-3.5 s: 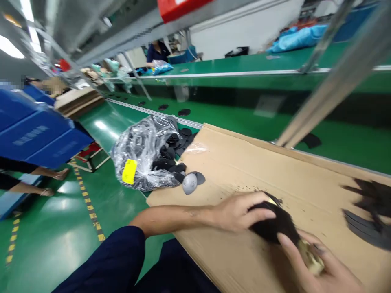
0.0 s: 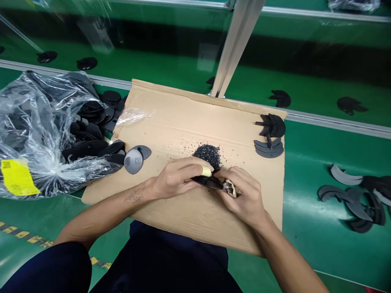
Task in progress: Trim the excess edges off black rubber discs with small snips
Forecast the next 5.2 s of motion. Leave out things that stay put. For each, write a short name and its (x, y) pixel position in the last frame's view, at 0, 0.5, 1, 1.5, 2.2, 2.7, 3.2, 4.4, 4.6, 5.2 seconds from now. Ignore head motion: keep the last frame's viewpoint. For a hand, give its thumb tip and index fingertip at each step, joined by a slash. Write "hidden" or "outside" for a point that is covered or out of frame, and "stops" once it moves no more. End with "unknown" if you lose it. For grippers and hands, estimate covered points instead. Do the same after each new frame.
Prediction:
small yellow-handled snips: (230, 189) (244, 178) (229, 175) (225, 178) (231, 175) (227, 192) (232, 167) (225, 183) (222, 191) (237, 174)
black crescent rubber piece: (210, 182) (209, 171) (214, 180) (212, 181) (213, 183) (218, 181) (173, 75) (136, 63) stops
black crescent rubber piece: (211, 81) (211, 81) (211, 81) (211, 81) (211, 81) (211, 81) (211, 81) (219, 168) (205, 186) (225, 186)
oval black rubber disc: hidden (198, 167) (203, 175) (203, 178) (202, 179) hidden hidden hidden hidden hidden
oval black rubber disc: (133, 161) (133, 161) (133, 161) (133, 161) (133, 161) (133, 161) (133, 161) (133, 161) (133, 161) (161, 166)
left hand: (206, 176)/(209, 174) (191, 163)/(205, 162) (200, 170)/(211, 170) (203, 176)/(213, 174) (204, 175)/(211, 174) (210, 174)/(213, 169) (165, 73)/(170, 74) (206, 149)/(203, 150) (188, 169)/(186, 167) (166, 165)/(158, 166)
right hand: (216, 180)/(215, 175) (223, 177)/(235, 160) (229, 171)/(228, 159) (228, 173)/(222, 167) (227, 173)/(224, 169) (227, 183)/(220, 180) (238, 165)/(232, 160) (227, 177)/(222, 165) (217, 184)/(213, 184) (220, 169)/(222, 171)

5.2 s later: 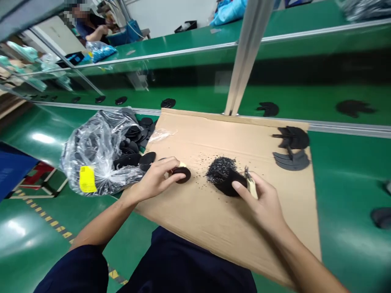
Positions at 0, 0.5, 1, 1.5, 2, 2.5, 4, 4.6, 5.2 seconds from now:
small yellow-handled snips: (250, 184) (249, 184) (247, 184) (245, 191) (248, 198) (244, 198) (245, 193) (236, 192) (248, 193)
black crescent rubber piece: (231, 184) (227, 187) (226, 187) (223, 187) (225, 190) (225, 190) (218, 190) (217, 192) (216, 187)
oval black rubber disc: (181, 174) (221, 176) (217, 175) hidden hidden hidden hidden hidden hidden
left hand: (185, 174)/(179, 175) (226, 177)/(228, 167) (226, 177)/(224, 168) (225, 188)/(220, 185) (225, 190)/(229, 177) (223, 189)/(228, 181) (225, 192)/(223, 184) (226, 197)/(223, 187) (226, 194)/(225, 183)
right hand: (233, 178)/(236, 182) (232, 182)/(228, 178) (228, 184)/(226, 179) (229, 186)/(230, 183) (232, 191)/(231, 189) (231, 192)/(228, 190) (235, 189)/(229, 182) stops

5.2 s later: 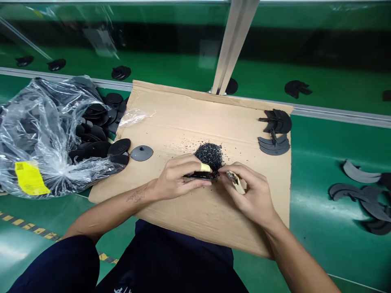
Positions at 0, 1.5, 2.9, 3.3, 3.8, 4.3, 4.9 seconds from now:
small yellow-handled snips: (235, 181) (215, 193) (218, 176) (215, 176) (215, 176) (216, 176) (229, 173)
black crescent rubber piece: (202, 175) (208, 162) (202, 166) (204, 166) (207, 166) (210, 164) (203, 157)
oval black rubber disc: hidden (204, 156) hidden hidden hidden hidden (196, 152)
left hand: (213, 185)/(212, 172) (209, 160)/(206, 145) (204, 168)/(206, 163) (202, 169)/(208, 163) (201, 169)/(206, 163) (203, 167)/(205, 163) (202, 159)/(200, 140)
right hand: (222, 176)/(217, 173) (219, 178)/(212, 181) (217, 175)/(213, 169) (215, 174)/(213, 168) (218, 176)/(213, 168) (221, 177)/(214, 173) (219, 168)/(219, 165)

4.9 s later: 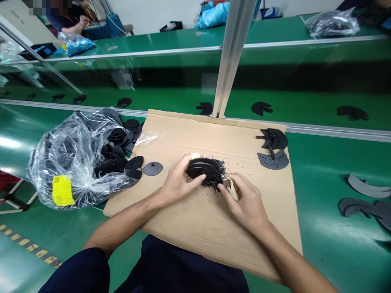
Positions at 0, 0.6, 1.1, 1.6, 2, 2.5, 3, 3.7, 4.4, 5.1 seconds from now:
small yellow-handled snips: (230, 186) (223, 185) (237, 190) (234, 186) (236, 184) (234, 187) (230, 202) (237, 192) (243, 183) (239, 185)
black crescent rubber piece: (205, 170) (219, 171) (213, 187) (163, 95) (168, 97) (155, 104) stops
black crescent rubber piece: (205, 108) (205, 108) (205, 108) (205, 108) (205, 108) (198, 107) (207, 197) (217, 188) (220, 187) (218, 185)
oval black rubber disc: (153, 168) (153, 168) (153, 168) (153, 168) (153, 168) (153, 168) (153, 168) (154, 167) (214, 182) (207, 178)
left hand: (204, 174)/(202, 157) (207, 172)/(211, 167) (215, 188)/(217, 174) (171, 96)/(169, 92) (169, 95)/(167, 95) (196, 101)/(195, 103) (205, 197)/(199, 197) (155, 160)/(153, 162) (203, 179)/(212, 181) (209, 182)/(208, 170)
right hand: (220, 182)/(220, 180) (226, 184)/(222, 178) (229, 184)/(226, 184) (230, 180)/(227, 177) (234, 179)/(228, 173) (240, 181)/(227, 174) (218, 197)/(215, 192) (220, 186)/(224, 188) (227, 180)/(228, 181) (221, 181)/(228, 186)

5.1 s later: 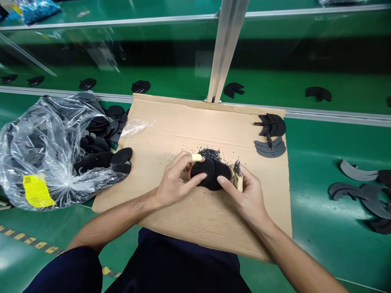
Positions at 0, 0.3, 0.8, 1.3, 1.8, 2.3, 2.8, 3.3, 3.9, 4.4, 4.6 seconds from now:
small yellow-handled snips: (238, 177) (235, 177) (234, 180) (235, 180) (231, 191) (228, 193) (229, 196) (225, 198) (230, 189) (218, 187) (217, 186)
black crescent rubber piece: (215, 177) (212, 177) (211, 177) (212, 177) (211, 183) (207, 187) (207, 191) (205, 194) (200, 182) (202, 186) (202, 187)
left hand: (205, 174)/(204, 161) (205, 173)/(205, 160) (204, 172)/(202, 156) (208, 173)/(207, 168) (210, 185)/(215, 168) (206, 187)/(216, 175) (205, 189)/(215, 179) (207, 193)/(213, 185) (207, 190)/(207, 177) (209, 194)/(206, 183) (209, 194)/(205, 183)
right hand: (218, 173)/(226, 177) (215, 175)/(222, 177) (215, 175)/(226, 181) (214, 177)/(224, 182) (217, 184)/(214, 182) (215, 188)/(211, 186) (215, 190)/(212, 189) (215, 190)/(212, 190) (218, 183)/(213, 179) (215, 181)/(211, 176) (216, 180)/(212, 175)

